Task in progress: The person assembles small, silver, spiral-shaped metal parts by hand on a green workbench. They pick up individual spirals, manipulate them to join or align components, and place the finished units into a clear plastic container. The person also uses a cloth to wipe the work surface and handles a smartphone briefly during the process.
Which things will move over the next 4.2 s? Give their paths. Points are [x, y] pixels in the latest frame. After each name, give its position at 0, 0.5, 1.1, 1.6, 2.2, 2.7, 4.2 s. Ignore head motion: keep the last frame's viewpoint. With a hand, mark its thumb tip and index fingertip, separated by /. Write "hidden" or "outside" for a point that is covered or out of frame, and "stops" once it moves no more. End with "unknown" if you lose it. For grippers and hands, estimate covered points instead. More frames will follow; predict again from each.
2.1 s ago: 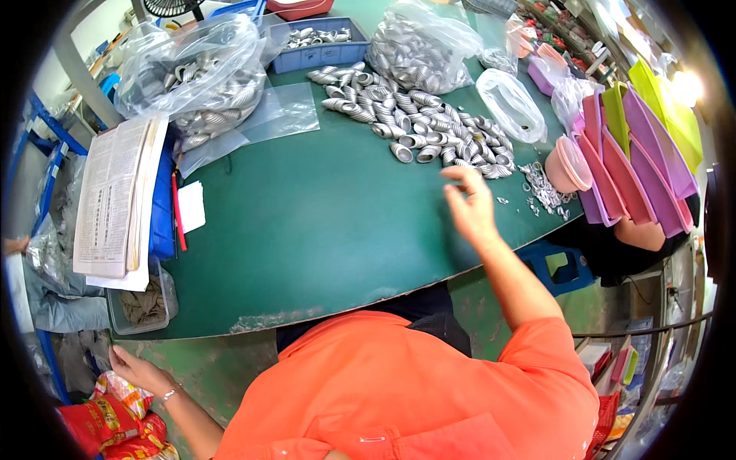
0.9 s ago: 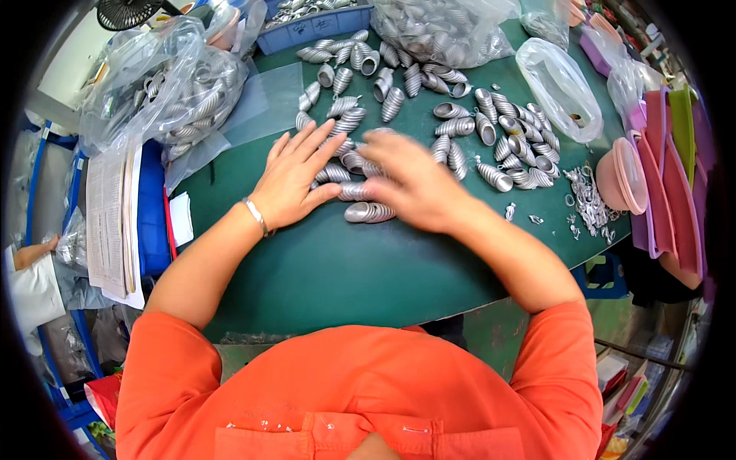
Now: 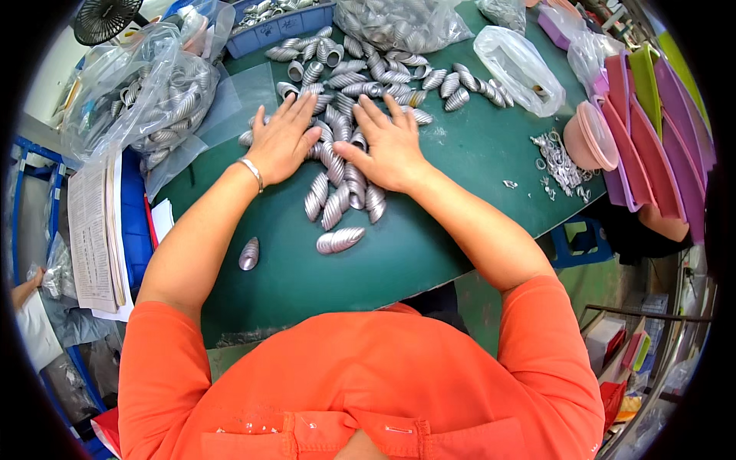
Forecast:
tarnished silver spiral part: [248, 253] [248, 253] [254, 237] [294, 231] [324, 237] [324, 232] [338, 232]
silver spiral part: [340, 240] [340, 240] [359, 241] [393, 208] [380, 208] [370, 208] [370, 208]
left hand: [315, 133]/[314, 99] [333, 247]/[330, 182] [271, 248]/[262, 225] [302, 238]/[301, 217] [327, 251]/[322, 225] [317, 246]/[316, 219] [324, 247]/[317, 214]
right hand: [340, 152]/[360, 107] [336, 220]/[335, 153] [362, 259]/[355, 229] [381, 228]/[387, 201] [341, 245]/[333, 223] [337, 245]/[343, 218] [341, 242]/[344, 207]

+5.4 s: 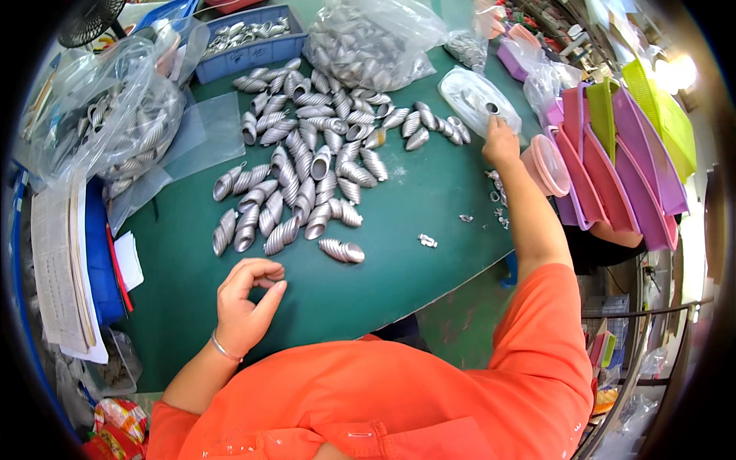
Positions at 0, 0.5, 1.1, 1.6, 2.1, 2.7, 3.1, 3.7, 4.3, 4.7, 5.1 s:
small translucent plastic bag: [478, 101] [487, 82] [478, 110] [468, 106] [464, 103] [485, 101] stops
left hand: [279, 284]/[277, 268] [277, 280]/[274, 270] [277, 281]/[276, 272] [277, 281]/[277, 271] [277, 281]/[277, 271] [280, 280]/[280, 272] [279, 275]/[269, 248] [306, 249]/[298, 208] [285, 229]/[274, 215] [271, 171]/[261, 154] [264, 189]/[258, 183]
right hand: [493, 141]/[494, 124] [503, 114]/[504, 110] [488, 128]/[486, 125] [483, 124]/[491, 111] [470, 76]/[475, 91] [479, 112]/[480, 107] [420, 101]/[421, 90] [353, 149]/[354, 141] [375, 172]/[377, 162] [374, 189]/[375, 161] [350, 178]/[352, 154]

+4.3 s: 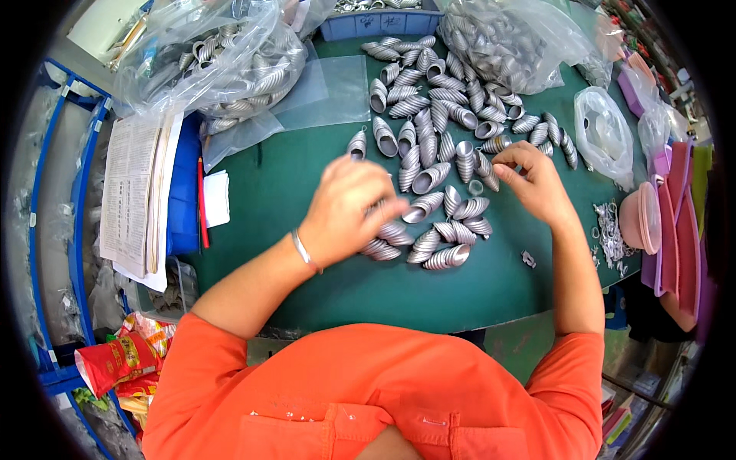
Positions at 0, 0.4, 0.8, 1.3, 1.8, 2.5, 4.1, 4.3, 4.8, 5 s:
pile of silver spiral parts: [431, 155] [433, 139] [433, 139] [433, 139] [433, 139] [433, 139] [433, 139] [433, 139] [424, 149] [426, 176]
silver spiral part: hidden [391, 136] [399, 152] [441, 208] [431, 225] [432, 223] [432, 218] [443, 232] hidden hidden
left hand: [399, 207]/[391, 190] [395, 144]/[387, 124] [388, 162]/[383, 154] [423, 227]/[422, 208] [434, 244]/[415, 227] [439, 225]/[411, 218] [433, 207]/[410, 205] [440, 219]/[417, 217] [417, 93]/[408, 65] [418, 144]/[422, 118]
right hand: [498, 173]/[501, 163] [492, 189]/[499, 161] [475, 174]/[483, 149] [432, 226]/[442, 190] [418, 238]/[429, 218] [411, 237]/[428, 235] [423, 242]/[433, 240] [430, 266]/[435, 262] [454, 105]/[455, 81] [458, 173]/[448, 139]

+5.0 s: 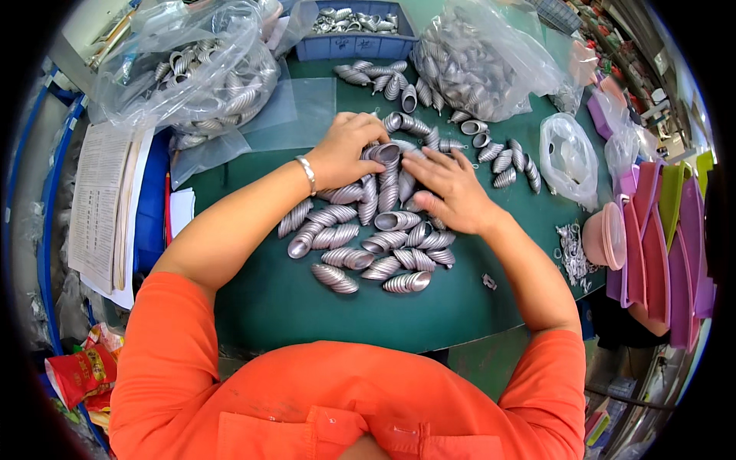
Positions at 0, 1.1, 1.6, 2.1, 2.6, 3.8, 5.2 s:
silver spiral part: hidden [400, 87] [403, 138] [419, 203] [406, 187] [357, 157] hidden
left hand: [379, 169]/[384, 143] [385, 216]/[393, 197] [398, 193]/[372, 135] [399, 218]/[393, 169] [395, 205]/[398, 172] [337, 168]/[329, 151] [378, 129]/[375, 122]
right hand: [417, 199]/[409, 165] [402, 86]/[412, 80] [410, 139]/[410, 124] [417, 216]/[440, 190] [433, 195]/[429, 163] [417, 202]/[424, 179] [422, 191]/[417, 186]

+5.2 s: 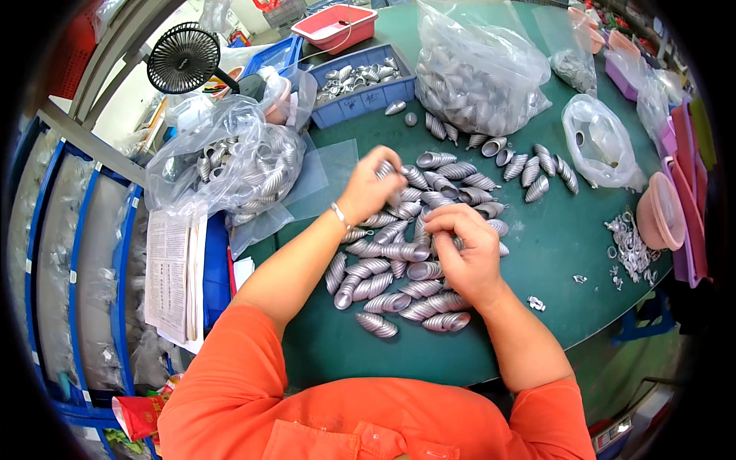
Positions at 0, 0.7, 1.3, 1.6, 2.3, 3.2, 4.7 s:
silver spiral part: [396, 108] [396, 108] [406, 118] [416, 177] [400, 248] [376, 287] [243, 191]
left hand: [400, 178]/[396, 171] [400, 207]/[406, 194] [414, 128]/[409, 115] [419, 188]/[412, 168] [407, 273]/[391, 242] [394, 287]/[365, 257] [267, 176]/[261, 164]
right hand: [442, 230]/[434, 227] [438, 231]/[438, 214] [437, 235]/[437, 217] [439, 212]/[444, 194] [426, 232]/[420, 223] [417, 277]/[412, 257] [452, 214]/[450, 208]

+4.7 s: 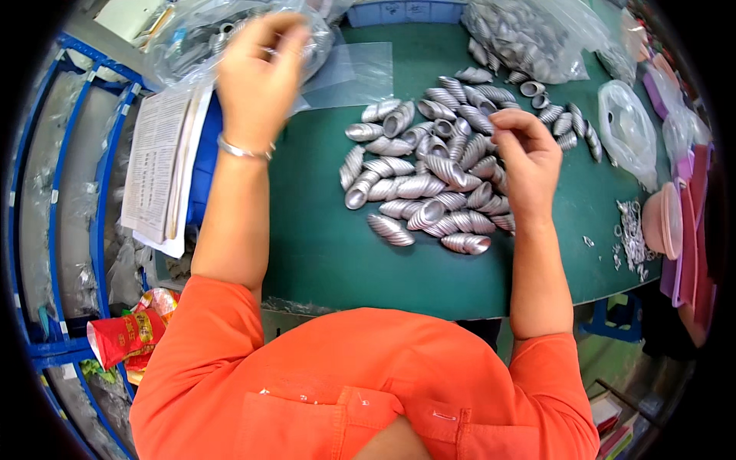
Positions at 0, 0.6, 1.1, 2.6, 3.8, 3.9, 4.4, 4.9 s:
silver spiral part: [446, 171] [451, 170] [450, 121] hidden hidden hidden hidden hidden
silver spiral part: hidden hidden hidden hidden hidden [469, 59] [481, 63] [458, 129]
left hand: [304, 42]/[299, 29] [431, 152]/[430, 141] [442, 113]/[437, 118] unknown
right hand: [494, 131]/[493, 124] [458, 185]/[452, 156] [469, 146]/[472, 122] [492, 90]/[487, 75] [482, 88]/[477, 56] [477, 136]/[461, 114] [485, 71]/[491, 61] [474, 153]/[488, 96]

